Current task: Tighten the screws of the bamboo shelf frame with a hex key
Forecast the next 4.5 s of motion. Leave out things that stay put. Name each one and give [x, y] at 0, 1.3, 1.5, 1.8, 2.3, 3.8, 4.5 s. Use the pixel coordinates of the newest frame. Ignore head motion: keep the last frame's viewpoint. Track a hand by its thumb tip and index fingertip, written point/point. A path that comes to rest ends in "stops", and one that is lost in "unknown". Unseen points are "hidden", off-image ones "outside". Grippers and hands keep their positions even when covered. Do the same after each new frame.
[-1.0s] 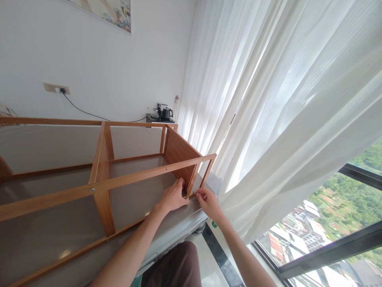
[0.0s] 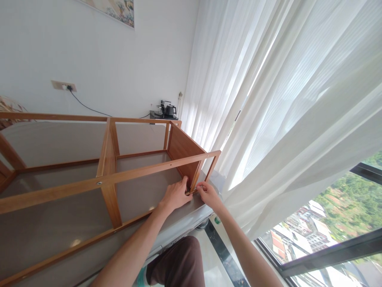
bamboo shelf frame: [110, 172] [109, 172] [110, 172] [111, 173] [111, 173] [118, 175] [122, 170]
left hand: [190, 194]/[188, 185] [190, 195]/[188, 185] [189, 195]/[188, 185] [189, 195]/[188, 184] [189, 196]/[187, 185] [138, 229]/[139, 225] [107, 227]/[111, 227]
right hand: [198, 187]/[196, 190] [199, 195]/[197, 192] [195, 195]/[196, 195] [194, 195]/[194, 196] [199, 199]/[199, 201] [176, 196]/[176, 200] [164, 192]/[166, 195]

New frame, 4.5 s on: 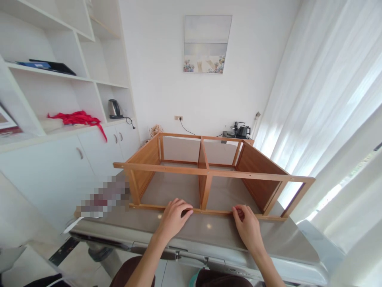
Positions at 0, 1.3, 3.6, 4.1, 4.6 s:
bamboo shelf frame: [204, 173] [207, 173] hidden hidden [180, 153]
right hand: [234, 207]/[234, 211] [236, 204]/[238, 208] [147, 171]/[149, 174] [145, 169]/[147, 170] [145, 167]/[148, 170]

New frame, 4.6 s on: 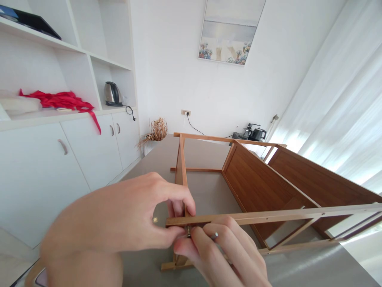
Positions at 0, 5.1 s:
bamboo shelf frame: [264, 198] [274, 199]
left hand: [181, 236]/[185, 228] [174, 229]/[192, 245]

